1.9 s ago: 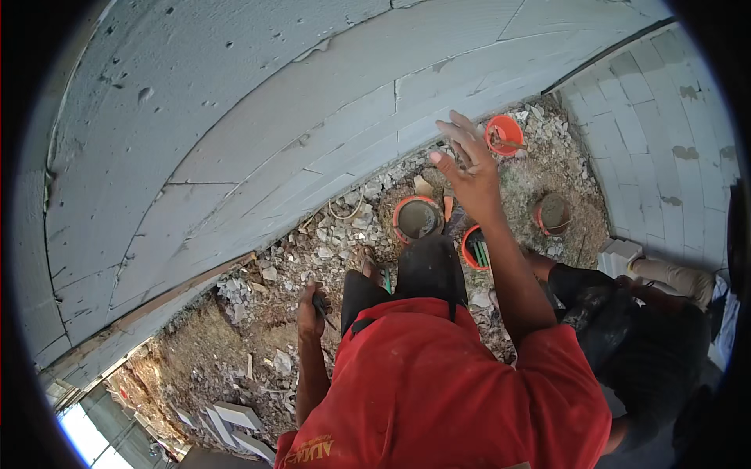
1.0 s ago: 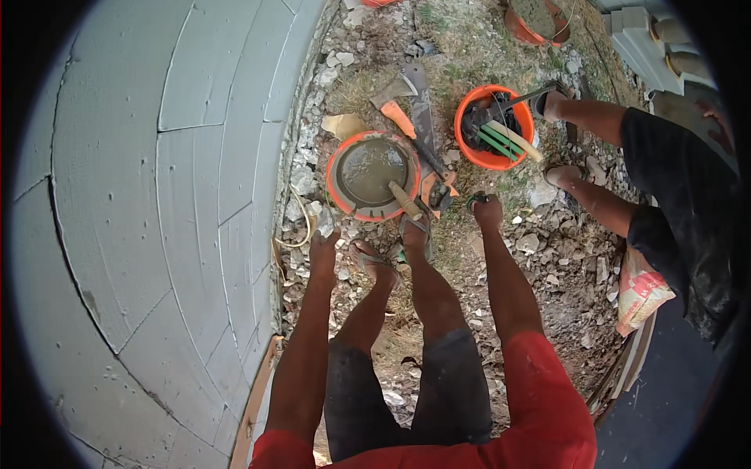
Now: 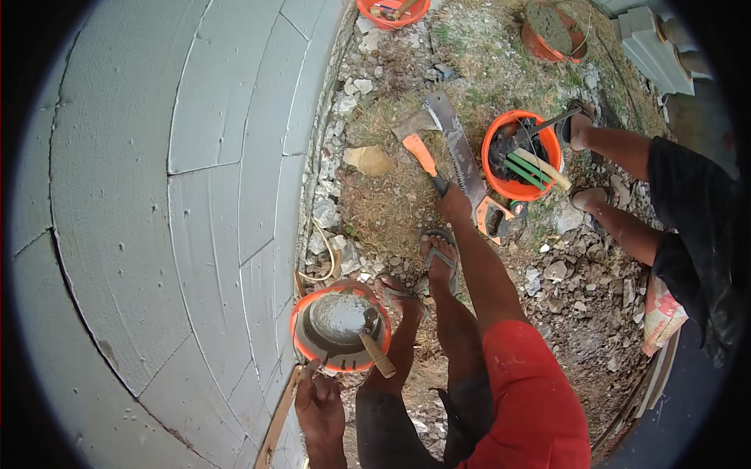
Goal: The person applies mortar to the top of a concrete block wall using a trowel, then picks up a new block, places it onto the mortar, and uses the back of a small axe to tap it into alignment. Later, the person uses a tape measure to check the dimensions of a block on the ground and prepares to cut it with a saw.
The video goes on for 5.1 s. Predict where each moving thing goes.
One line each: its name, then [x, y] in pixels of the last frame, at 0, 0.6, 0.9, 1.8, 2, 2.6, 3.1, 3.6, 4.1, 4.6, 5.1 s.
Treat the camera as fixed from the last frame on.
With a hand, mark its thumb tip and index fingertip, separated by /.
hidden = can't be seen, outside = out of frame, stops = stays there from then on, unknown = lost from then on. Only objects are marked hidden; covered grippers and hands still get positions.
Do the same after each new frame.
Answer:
orange bucket of wet mortar: [340, 327] [331, 332] [328, 378] hidden hidden hidden hidden hidden hidden hidden hidden
wooden-handled trowel: [371, 347] [371, 347] [371, 347] [141, 431] hidden hidden hidden hidden hidden hidden hidden
small axe with orange and black handle: [419, 150] [511, 268] [516, 302] hidden hidden hidden hidden hidden hidden hidden hidden
left hand: [301, 372]/[317, 361] [271, 395]/[296, 381] [253, 423]/[285, 390] unknown
right hand: [437, 194]/[448, 188] [492, 308]/[502, 307] [486, 307]/[497, 295] unknown

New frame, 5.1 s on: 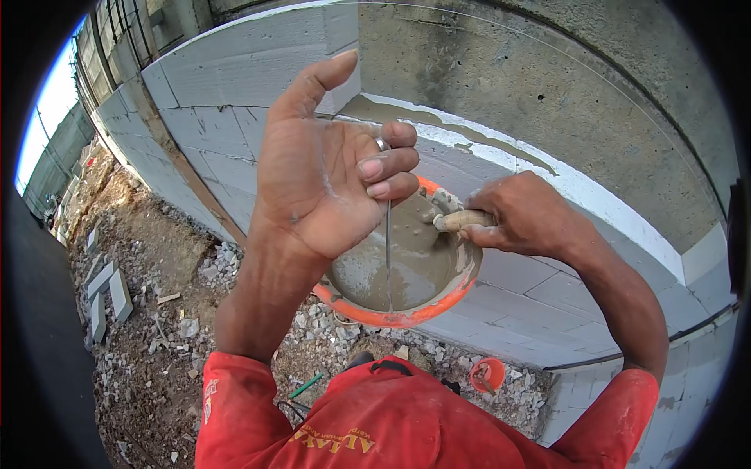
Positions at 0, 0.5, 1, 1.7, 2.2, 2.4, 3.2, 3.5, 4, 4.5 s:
orange bucket of wet mortar: [399, 252] [405, 189] [389, 251] [444, 271] [485, 250] [498, 232] [445, 287] [479, 291] [487, 250] [413, 281]
wooden-handled trowel: [437, 222] [496, 98] [530, 127] [468, 237] [529, 175] [559, 138] [626, 203] [473, 253] [548, 182] [571, 159]
left hand: [340, 54]/[410, 106] outside/[372, 14] [274, 72]/[370, 130] [383, 88]/[437, 139] [469, 2]/[499, 66] outside/[493, 48] [356, 100]/[421, 165] [415, 105]/[473, 173] outside/[478, 56] [294, 131]/[367, 172]
right hand: [479, 234]/[491, 220] [551, 126]/[551, 123] [565, 170]/[571, 143] [510, 248]/[510, 227] [587, 194]/[583, 180] [608, 181]/[608, 163] [640, 252]/[650, 232] [507, 273]/[513, 257] [596, 201]/[592, 212] [609, 192]/[612, 172]

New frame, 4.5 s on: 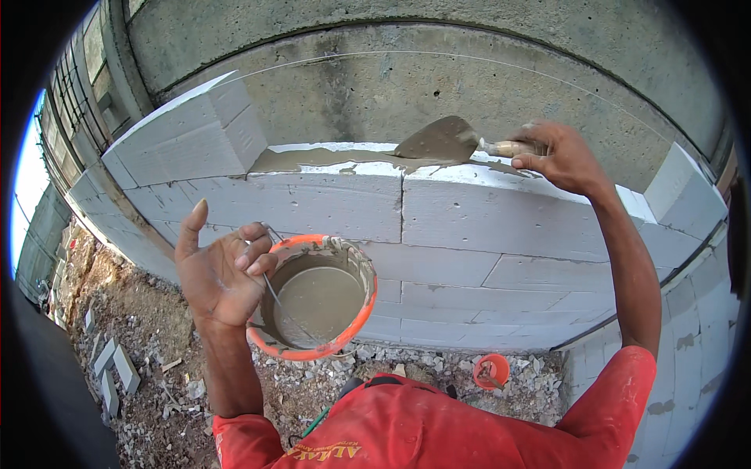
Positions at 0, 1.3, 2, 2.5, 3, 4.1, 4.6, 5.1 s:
orange bucket of wet mortar: [312, 297] [294, 339] [346, 336] [359, 343] [331, 353] [278, 375] [276, 375] [274, 356]
wooden-handled trowel: [464, 143] [447, 157] [568, 177] [551, 209] [553, 214] [263, 210] [434, 181] [318, 350]
left hand: [196, 204]/[252, 220] [245, 293]/[268, 303] [295, 290]/[314, 304] [327, 297]/[342, 309] [313, 312]/[324, 322] [248, 354]/[260, 356] [244, 353]/[256, 357] [247, 329]/[265, 334]
right hand: [514, 160]/[515, 139] [485, 141]/[498, 143] [599, 199]/[607, 191] [551, 264]/[561, 239] [548, 237]/[533, 231] [266, 251]/[272, 236] [421, 209]/[417, 210] [322, 369]/[330, 364]

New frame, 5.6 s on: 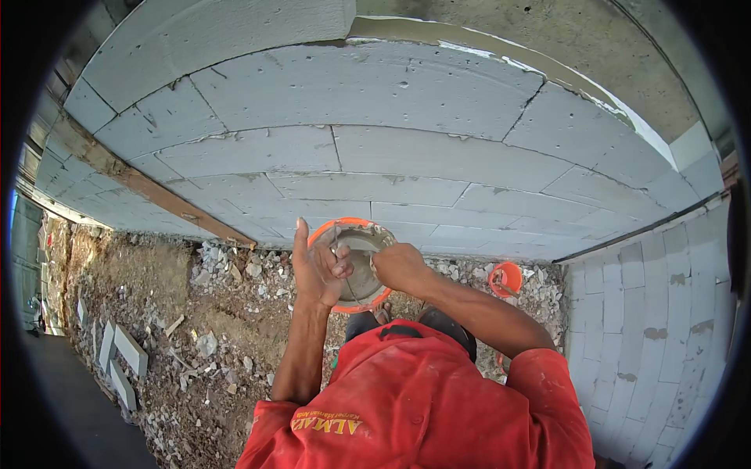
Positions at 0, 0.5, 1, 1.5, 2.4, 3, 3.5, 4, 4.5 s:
orange bucket of wet mortar: [356, 265] [416, 249] [439, 252] [413, 272] [305, 311] [355, 293] [380, 282] [382, 281] [379, 290]
wooden-handled trowel: [373, 252] [486, 207] [614, 103] [604, 118] [460, 57] [568, 118] [477, 122] [609, 123] [449, 3]
left hand: [295, 217]/[348, 224] [332, 188]/[384, 197] [384, 202]/[412, 215] [374, 224]/[396, 240] [263, 284]/[282, 288] [306, 266]/[327, 269] [342, 246]/[358, 253] [340, 251]/[357, 257] [337, 270]/[352, 270]
right hand: [383, 266]/[386, 265] [510, 233]/[497, 231] [632, 127]/[622, 129] [601, 116]/[584, 118] [463, 115]/[477, 95] [569, 155]/[582, 142] [493, 160]/[485, 154] [612, 158]/[606, 155] [480, 35]/[480, 32]

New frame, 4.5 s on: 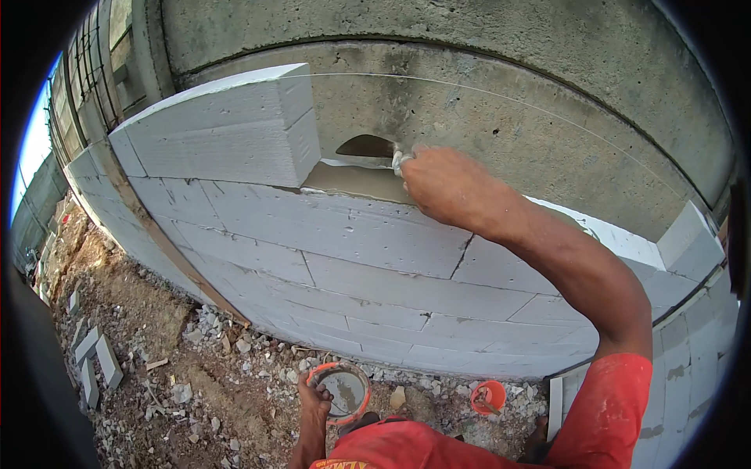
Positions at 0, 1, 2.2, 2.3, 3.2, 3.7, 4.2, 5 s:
orange bucket of wet mortar: [339, 394] [337, 393] [404, 413] [403, 414] [386, 416] [380, 413] stops
wooden-handled trowel: [385, 152] [598, 231] [391, 426] stops
left hand: [304, 369]/[319, 372] [308, 364]/[321, 370] [402, 407]/[401, 411] [400, 407]/[400, 410] [384, 419]/[380, 419] [378, 430]/[372, 421] [243, 419]/[244, 409] [119, 356]/[113, 348]
right hand: [415, 181]/[421, 176] [619, 251]/[618, 245] [390, 429]/[394, 430] [389, 427]/[393, 429] [379, 468]/[381, 468] [402, 464]/[404, 466] [228, 412]/[229, 416] [125, 353]/[126, 369]

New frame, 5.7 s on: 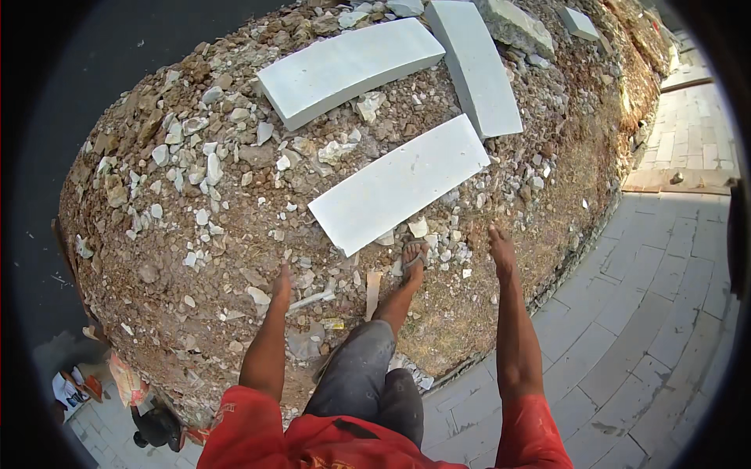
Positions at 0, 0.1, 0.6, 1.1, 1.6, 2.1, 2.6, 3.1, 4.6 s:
white concrete block: [399, 184] [399, 184] [405, 197] [375, 389] outside outside outside outside hidden
left hand: [299, 257]/[305, 267] [334, 234]/[335, 248] [322, 233]/[340, 227] [298, 439]/[314, 416] outside outside outside outside unknown
right hand: [502, 230]/[503, 230] [512, 187]/[515, 196] [482, 141]/[479, 150] [482, 207]/[466, 207] [267, 335]/[280, 320] [157, 400]/[170, 392] [157, 437]/[168, 434] [162, 448]/[170, 445] unknown

